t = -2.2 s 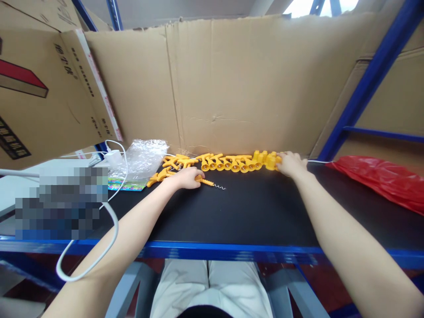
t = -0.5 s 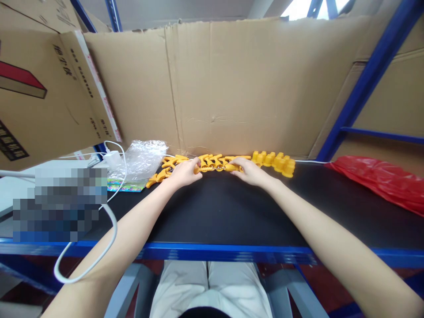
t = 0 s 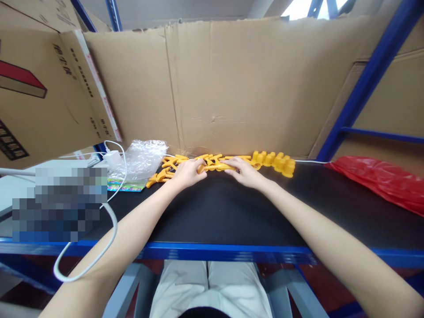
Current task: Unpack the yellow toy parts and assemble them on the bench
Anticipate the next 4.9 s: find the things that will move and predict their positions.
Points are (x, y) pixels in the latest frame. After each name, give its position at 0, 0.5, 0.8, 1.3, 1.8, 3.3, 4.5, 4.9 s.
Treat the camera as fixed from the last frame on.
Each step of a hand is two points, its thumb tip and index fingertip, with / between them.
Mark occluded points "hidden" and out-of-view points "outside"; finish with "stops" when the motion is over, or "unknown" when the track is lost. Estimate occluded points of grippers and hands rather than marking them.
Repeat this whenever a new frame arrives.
yellow T-handle corkscrew: (205, 168) (205, 167) (205, 167) (205, 167) (206, 166) (206, 166) (211, 158) (244, 152)
yellow flared plastic sleeve: (226, 167) (225, 165) (223, 166) (223, 165) (223, 165) (223, 165) (228, 159) (255, 158)
left hand: (203, 172)/(204, 167) (202, 171)/(203, 165) (202, 171)/(203, 165) (202, 170)/(202, 164) (203, 170)/(203, 164) (203, 170)/(204, 163) (204, 168)/(202, 149) (179, 171)/(183, 170)
right hand: (226, 171)/(219, 163) (228, 169)/(229, 162) (226, 164)/(227, 166) (227, 161)/(230, 169) (228, 164)/(229, 168) (228, 157)/(228, 174) (235, 162)/(233, 154) (257, 161)/(251, 154)

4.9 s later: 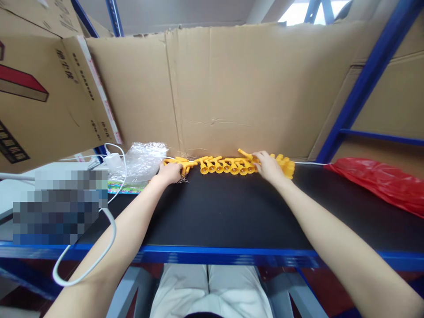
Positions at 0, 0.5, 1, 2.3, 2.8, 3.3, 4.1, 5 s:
yellow T-handle corkscrew: hidden hidden hidden (169, 152) (182, 154) (188, 159) (197, 164) (205, 168)
yellow flared plastic sleeve: hidden hidden hidden hidden (287, 173) (270, 174) (232, 165) (223, 167)
left hand: (179, 173)/(182, 172) (179, 173)/(184, 171) (179, 172)/(187, 170) (173, 158)/(176, 154) (184, 162)/(182, 152) (189, 167)/(190, 158) (198, 171)/(197, 161) (204, 174)/(205, 163)
right hand: (256, 163)/(251, 156) (257, 167)/(250, 161) (256, 168)/(250, 157) (256, 164)/(253, 154) (284, 164)/(289, 160) (264, 169)/(270, 167) (235, 169)/(229, 162) (228, 170)/(218, 162)

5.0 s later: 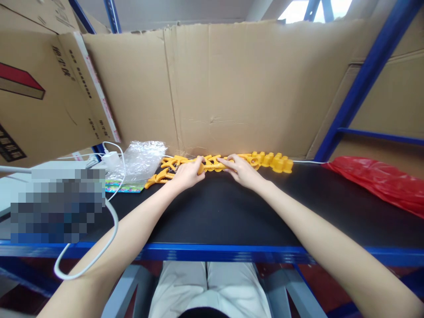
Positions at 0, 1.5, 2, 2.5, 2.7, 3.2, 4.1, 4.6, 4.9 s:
right hand: (226, 169)/(217, 161) (226, 166)/(226, 159) (228, 160)/(226, 162) (227, 163)/(224, 161) (227, 165)/(224, 157) (226, 164)/(226, 163) (225, 163)/(226, 163) (226, 163)/(229, 164) (226, 158)/(228, 168)

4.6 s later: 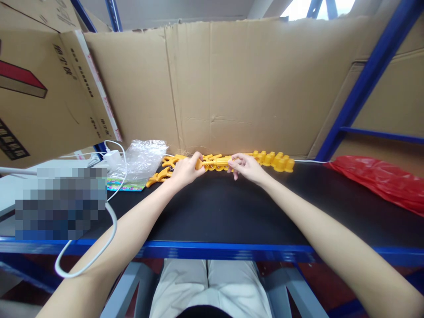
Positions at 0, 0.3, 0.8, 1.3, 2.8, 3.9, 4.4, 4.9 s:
yellow T-handle corkscrew: (203, 163) (204, 164) (204, 164) (205, 164) (224, 144) (238, 155) stops
yellow flared plastic sleeve: (221, 163) (220, 163) (220, 163) (221, 163) (240, 149) (247, 160) stops
left hand: (203, 167)/(201, 159) (203, 168)/(201, 160) (203, 168)/(202, 160) (203, 168)/(202, 160) (203, 166)/(203, 151) (200, 166)/(200, 162) (194, 166)/(197, 162) (174, 178)/(178, 175)
right hand: (227, 162)/(230, 163) (227, 157)/(229, 167) (225, 164)/(228, 164) (226, 157)/(228, 168) (241, 150)/(244, 150) (246, 161)/(246, 153) (276, 167)/(280, 159) (268, 172)/(268, 165)

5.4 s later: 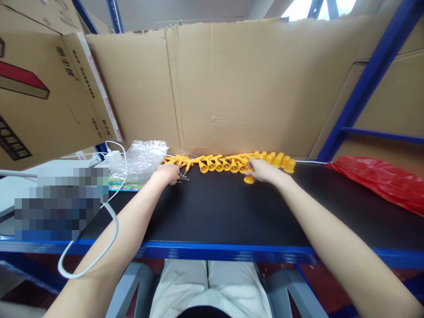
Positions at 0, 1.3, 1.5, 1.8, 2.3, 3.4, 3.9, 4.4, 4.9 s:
yellow T-handle corkscrew: hidden (174, 184) (177, 180) (191, 163) (201, 164) stops
yellow flared plastic sleeve: (249, 177) (242, 175) (241, 176) (234, 177) (232, 168) (225, 163) stops
left hand: (172, 184)/(176, 179) (176, 187)/(175, 184) (180, 180)/(176, 180) (192, 168)/(191, 167) (201, 168)/(201, 168) (203, 168)/(204, 162) stops
right hand: (246, 173)/(247, 170) (239, 179)/(241, 173) (239, 180)/(240, 173) (230, 184)/(235, 178) (231, 174)/(231, 169) (226, 170)/(224, 154) (230, 159)/(227, 161) (231, 157)/(231, 168) (230, 163)/(227, 159)

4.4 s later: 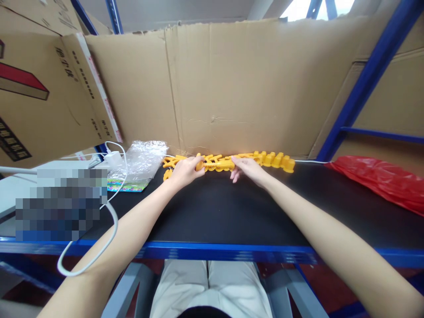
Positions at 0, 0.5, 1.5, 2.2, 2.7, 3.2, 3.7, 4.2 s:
right hand: (230, 157)/(231, 168) (230, 163)/(227, 159) (228, 159)/(229, 167) (230, 159)/(232, 168) (227, 164)/(224, 157) (227, 164)/(225, 160) (227, 163)/(226, 164) (227, 160)/(225, 165)

